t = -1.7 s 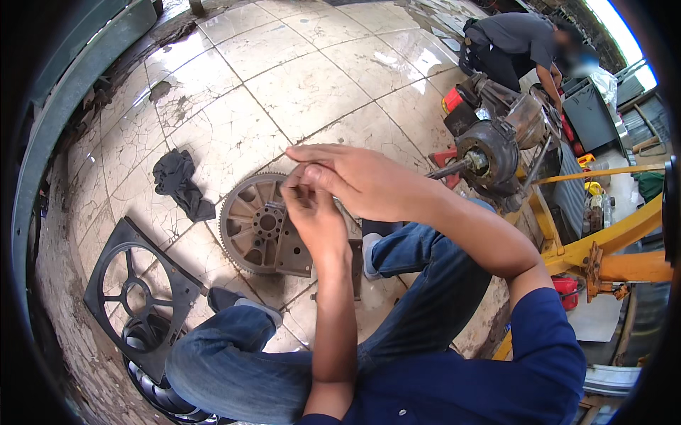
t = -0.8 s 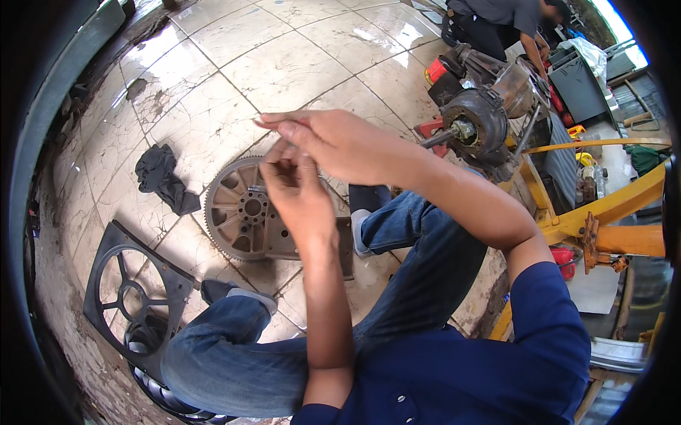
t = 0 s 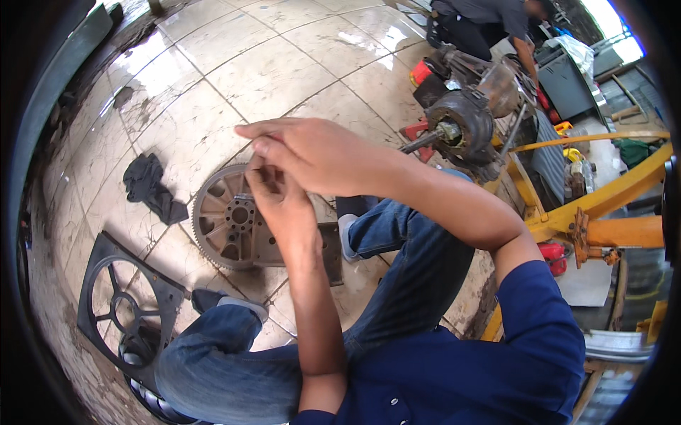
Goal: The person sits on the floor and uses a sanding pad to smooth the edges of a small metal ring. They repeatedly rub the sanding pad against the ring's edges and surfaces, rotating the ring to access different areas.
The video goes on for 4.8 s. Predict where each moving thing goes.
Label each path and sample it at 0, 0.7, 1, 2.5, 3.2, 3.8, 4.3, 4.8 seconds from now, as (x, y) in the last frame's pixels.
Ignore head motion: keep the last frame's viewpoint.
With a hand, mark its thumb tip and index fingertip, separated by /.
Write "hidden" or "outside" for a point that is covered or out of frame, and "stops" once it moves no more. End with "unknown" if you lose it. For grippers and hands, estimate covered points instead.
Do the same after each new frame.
small dark metal ring: (279, 150) (276, 146) (271, 162) (281, 156) (289, 153) (280, 155) (265, 157) (276, 153)
reddish sanding pad: (255, 133) (271, 135) (258, 150) (260, 142) (262, 138) (257, 141) (259, 145) (254, 135)
left hand: (288, 152)/(279, 145) (281, 151)/(276, 145) (275, 159)/(276, 151) (284, 158)/(276, 153) (295, 159)/(285, 151) (286, 160)/(274, 153) (274, 160)/(267, 154) (282, 160)/(267, 151)
right hand: (267, 144)/(251, 131) (282, 145)/(269, 141) (275, 163)/(258, 153) (274, 151)/(262, 151) (275, 142)/(261, 146) (270, 140)/(258, 146) (268, 147)/(258, 151) (263, 143)/(251, 142)

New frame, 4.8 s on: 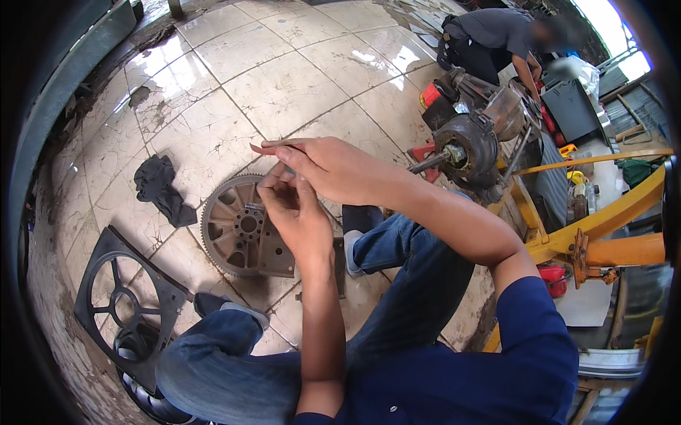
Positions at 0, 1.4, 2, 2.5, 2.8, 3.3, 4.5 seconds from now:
small dark metal ring: (291, 168) (273, 172) (283, 170) (297, 169) (297, 170) (287, 170) (314, 155)
reddish sanding pad: (271, 150) (270, 162) (275, 158) (277, 149) (273, 150) (277, 161) (290, 139)
left hand: (295, 174)/(282, 165) (285, 174)/(275, 169) (292, 172)/(285, 163) (308, 171)/(300, 162) (303, 172)/(296, 164) (298, 171)/(287, 163) (312, 167)/(303, 150)
right hand: (280, 157)/(267, 156) (286, 171)/(271, 163) (287, 165)/(268, 152) (290, 159)/(280, 158) (289, 161)/(277, 160) (290, 162)/(273, 154) (300, 133)/(277, 139)

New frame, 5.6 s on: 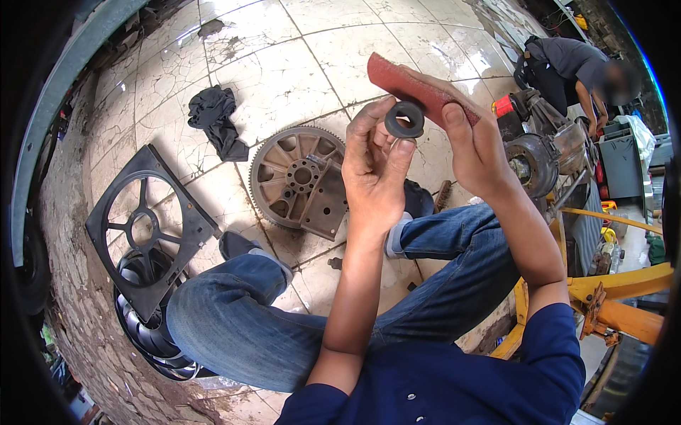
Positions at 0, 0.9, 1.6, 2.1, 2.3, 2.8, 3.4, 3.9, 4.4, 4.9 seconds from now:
small dark metal ring: (404, 120) (378, 117) (377, 128) (356, 123) (376, 125) (387, 129) (380, 129) (362, 126) (380, 124) (399, 127)
reddish sanding pad: (418, 91) (382, 86) (377, 104) (369, 104) (382, 105) (386, 110) (383, 109) (370, 112) (389, 105) (396, 110)
left hand: (407, 139)/(380, 98) (387, 132)/(357, 104) (372, 136)/(355, 119) (361, 135)/(347, 117) (373, 135)/(358, 117) (390, 136)/(376, 120) (383, 136)/(370, 121) (370, 130)/(357, 118) (381, 130)/(369, 117) (397, 133)/(388, 120)
right hand: (441, 102)/(402, 77) (402, 129)/(379, 91) (395, 128)/(371, 102) (392, 128)/(366, 105) (399, 123)/(374, 103) (402, 118)/(376, 106) (398, 114)/(371, 107) (393, 118)/(368, 108) (403, 114)/(377, 105) (412, 114)/(390, 111)

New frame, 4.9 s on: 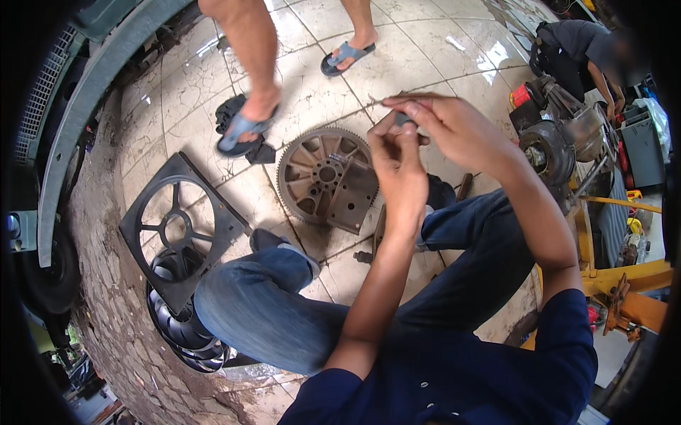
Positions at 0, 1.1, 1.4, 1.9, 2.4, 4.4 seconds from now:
small dark metal ring: (404, 120) (399, 115) (393, 115) (380, 115) (395, 114) (383, 119)
reddish sanding pad: (398, 104) (387, 100) (382, 99) (389, 104) (387, 97) (379, 109)
left hand: (402, 125)/(395, 114) (398, 119)/(392, 111) (395, 120)/(390, 112) (383, 120)/(383, 112) (381, 121)/(393, 112) (387, 122)/(370, 111)
right hand: (411, 106)/(394, 106) (400, 103)/(384, 100) (397, 104)/(382, 101) (395, 115)/(382, 105) (405, 92)/(386, 97) (400, 117)/(386, 106)

